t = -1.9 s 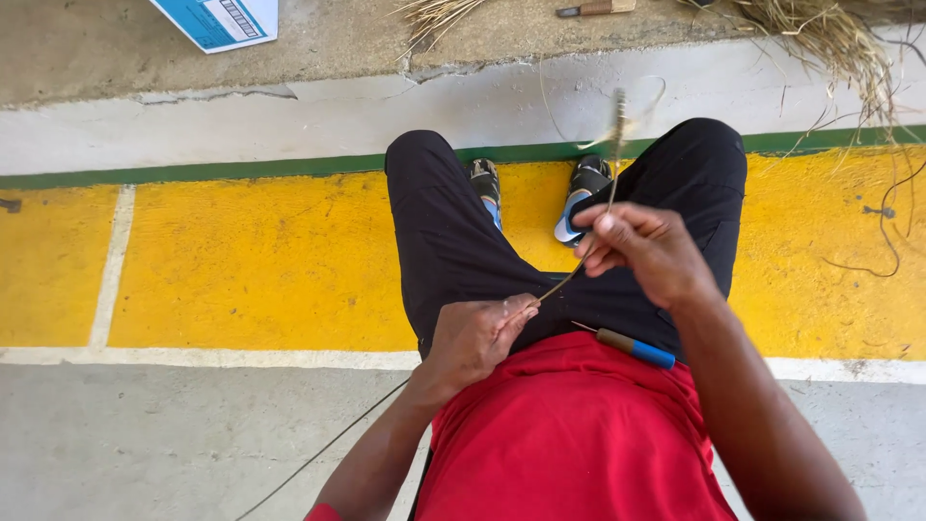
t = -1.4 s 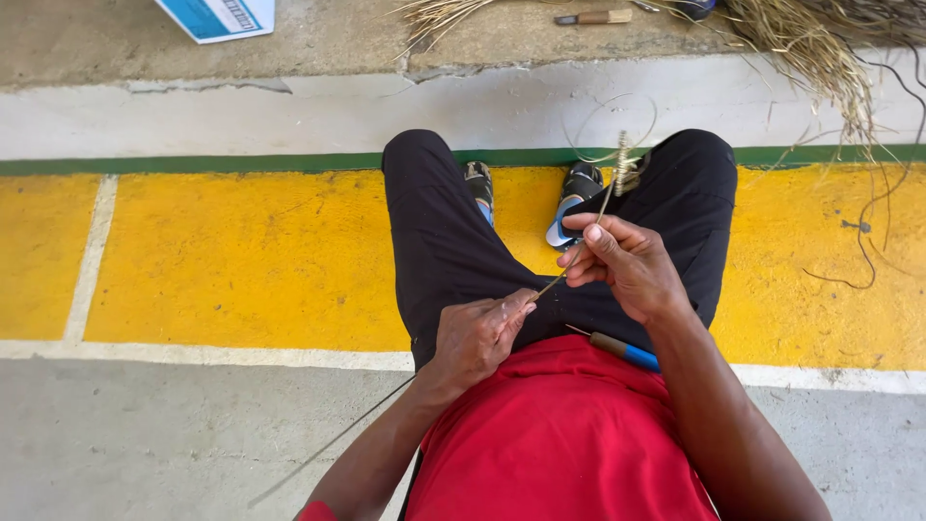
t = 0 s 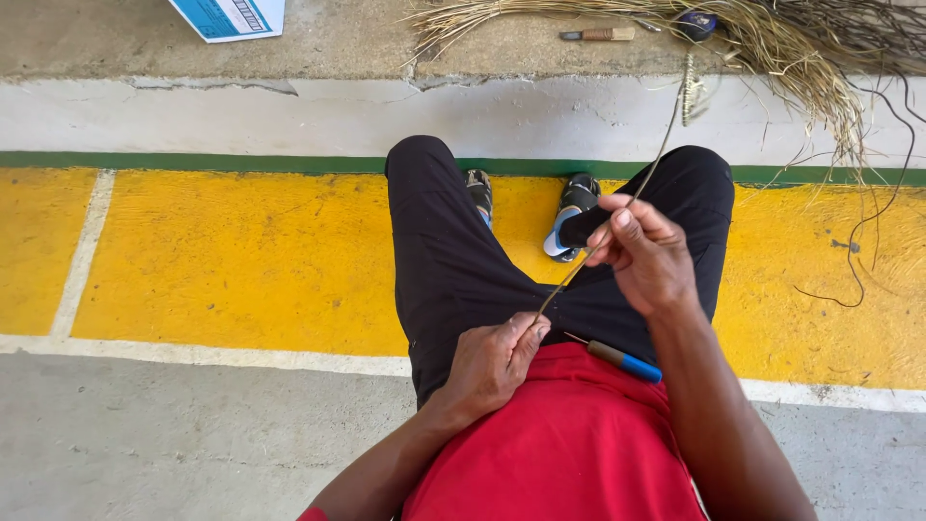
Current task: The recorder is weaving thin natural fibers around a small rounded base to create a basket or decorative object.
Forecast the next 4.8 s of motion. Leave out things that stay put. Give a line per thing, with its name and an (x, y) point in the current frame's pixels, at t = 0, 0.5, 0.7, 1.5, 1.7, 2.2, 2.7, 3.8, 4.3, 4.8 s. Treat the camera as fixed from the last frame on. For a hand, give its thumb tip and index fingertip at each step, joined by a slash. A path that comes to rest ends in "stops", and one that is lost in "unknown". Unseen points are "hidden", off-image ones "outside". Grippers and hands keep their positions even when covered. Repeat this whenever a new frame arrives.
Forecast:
small round woven fiber base with trailing strands: (690, 90) (553, 154) (637, 58) (714, 34) (678, 129) (812, 64) (721, 117) (677, 46) (610, 69) (776, 86)
left hand: (543, 327)/(543, 323) (543, 339)/(543, 331) (538, 338)/(536, 331) (543, 358)/(555, 359) (542, 359)/(556, 364) (542, 354)/(556, 358) (521, 335)/(528, 319) (508, 328)/(515, 315) (525, 319)/(533, 303) (524, 325)/(535, 311)
right hand: (611, 223)/(591, 214) (573, 264)/(549, 249) (568, 257)/(550, 237) (593, 244)/(575, 228) (607, 241)/(590, 221) (616, 222)/(602, 206) (635, 200)/(619, 179) (636, 207)/(614, 199) (608, 238)/(588, 228) (633, 216)/(610, 197)

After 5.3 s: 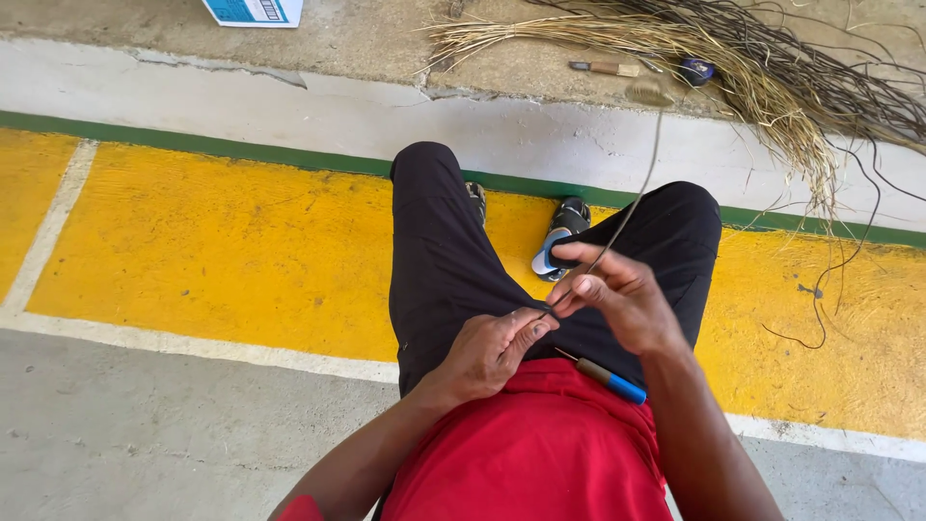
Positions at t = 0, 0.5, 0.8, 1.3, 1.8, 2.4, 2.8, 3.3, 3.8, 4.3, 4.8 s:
small round woven fiber base with trailing strands: (648, 95) (689, 134) (741, 67) (780, 116) outside (902, 105) (751, 138) (874, 198) (840, 179) (701, 85) (687, 64)
left hand: (542, 327)/(552, 322) (538, 331)/(545, 318) (519, 336)/(528, 327) (491, 337)/(498, 330) (494, 352)/(501, 354) (437, 341)/(447, 343) (539, 304)/(538, 288) (558, 304)/(556, 308) (548, 305)/(545, 298) (559, 289)/(562, 280) (554, 295)/(555, 286)
right hand: (586, 270)/(568, 245) (608, 258)/(589, 231) (616, 230)/(602, 210) (627, 218)/(614, 203) (637, 214)/(623, 195) (669, 197)/(653, 179) (567, 264)/(551, 255) (586, 251)/(574, 236) (609, 236)/(597, 218) (587, 252)/(571, 232) (589, 247)/(571, 233)

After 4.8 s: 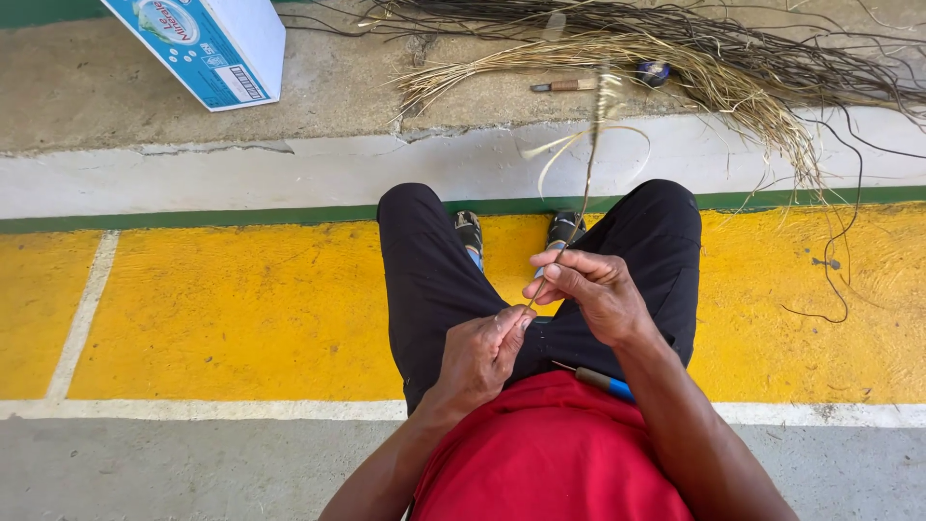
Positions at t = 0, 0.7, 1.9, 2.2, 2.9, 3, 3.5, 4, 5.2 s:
small round woven fiber base with trailing strands: (602, 98) (647, 174) (572, 191) (542, 262) (478, 370) (480, 377) (482, 382) (484, 388) (498, 370)
left hand: (525, 321)/(528, 312) (521, 339)/(534, 346) (501, 331)/(499, 312) (502, 309)/(498, 305) (472, 359)/(462, 344) (476, 365)/(464, 350) (469, 382)/(464, 373) (476, 395)/(474, 385) (487, 356)/(487, 354)
right hand: (555, 271)/(537, 261) (581, 262)/(565, 240) (548, 266)/(535, 254) (543, 314)/(531, 297) (500, 366)/(497, 354) (501, 373)/(497, 363) (505, 391)/(499, 377) (506, 399)/(498, 382) (518, 343)/(510, 342)

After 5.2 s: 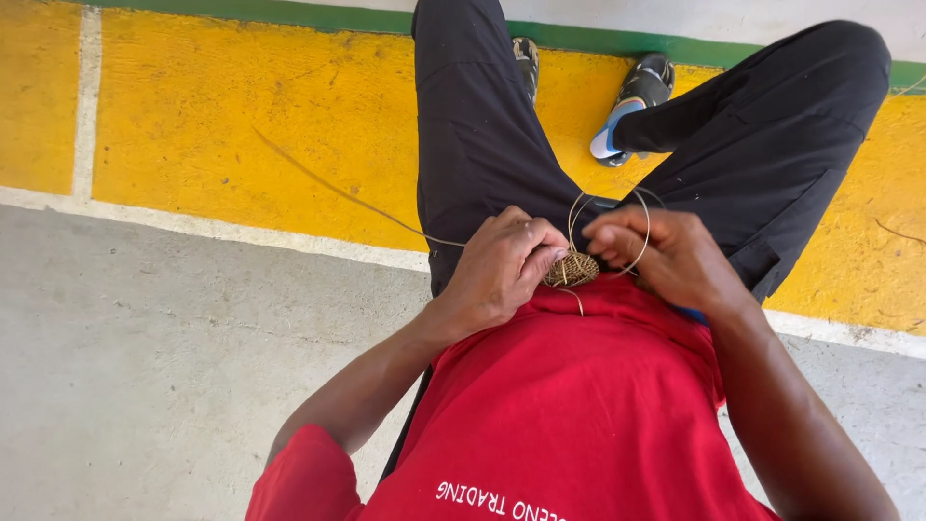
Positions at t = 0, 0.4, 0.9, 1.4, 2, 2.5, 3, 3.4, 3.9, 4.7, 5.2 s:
small round woven fiber base with trailing strands: (570, 269) (572, 271) (590, 273) (580, 275) (579, 276) (581, 275) (575, 270) (578, 267) (580, 269) (582, 277) (587, 280)
left hand: (562, 252)/(561, 248) (572, 251)/(572, 246) (580, 257)/(580, 250) (575, 256)/(591, 245) (581, 260)/(596, 248) (575, 258)/(590, 248) (569, 242)/(584, 239) (577, 239)/(592, 235) (581, 244)/(598, 237) (583, 251)/(600, 238) (579, 270)/(606, 257)
right hand: (602, 238)/(590, 233) (583, 220)/(582, 235) (618, 204)/(619, 229) (619, 234)/(606, 229) (674, 57)/(649, 76) outside unknown

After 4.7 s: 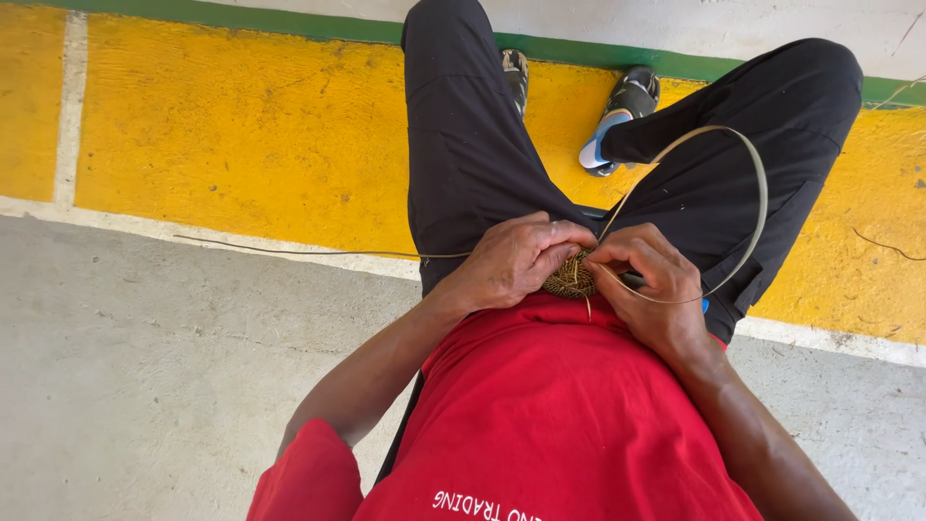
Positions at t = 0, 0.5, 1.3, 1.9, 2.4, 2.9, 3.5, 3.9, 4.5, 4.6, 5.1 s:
left hand: (572, 250)/(588, 237) (568, 268)/(594, 256) (575, 252)/(587, 244) (575, 253)/(581, 246) (580, 259)/(596, 248) (574, 255)/(589, 246) (576, 253)/(588, 244) (573, 243)/(582, 242) (577, 245)/(590, 238) (578, 245)/(591, 238) (581, 255)/(599, 243)
right hand: (588, 264)/(596, 253) (586, 247)/(571, 241) (611, 254)/(610, 230) (612, 210)/(638, 234) (610, 206)/(616, 211) (604, 236)/(590, 227) (614, 115)/(625, 129) unknown

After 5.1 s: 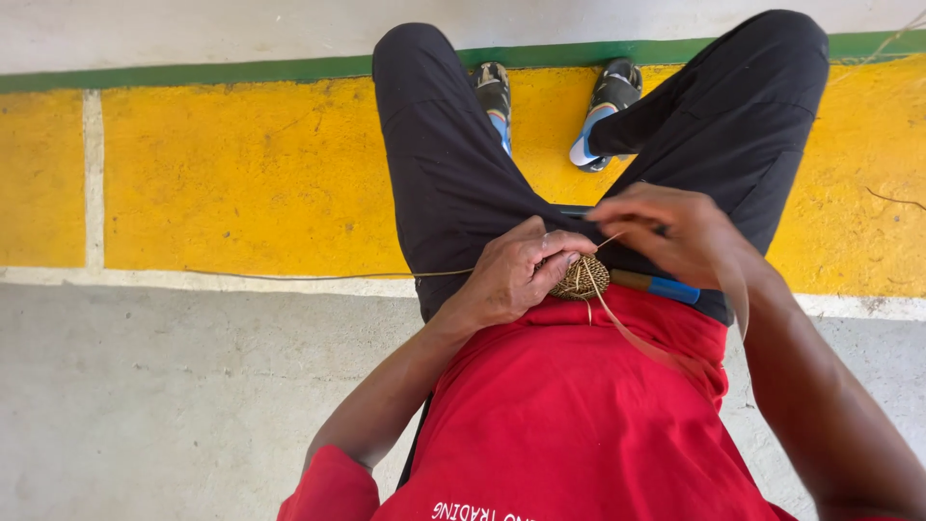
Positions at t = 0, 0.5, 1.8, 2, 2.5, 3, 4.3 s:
small round woven fiber base with trailing strands: (580, 276) (578, 289) (576, 297) (577, 293) (566, 290) (578, 286) (573, 276)
left hand: (572, 261)/(588, 247) (572, 274)/(590, 262) (559, 292)/(573, 250) (567, 303)/(568, 272) (551, 311)/(550, 297) (570, 286)/(573, 275) (568, 248)/(585, 241)
right hand: (617, 241)/(595, 229) (609, 209)/(603, 200) (623, 224)/(621, 213) (587, 319)/(581, 280) (601, 311)/(591, 293) (606, 293)/(601, 277) unknown

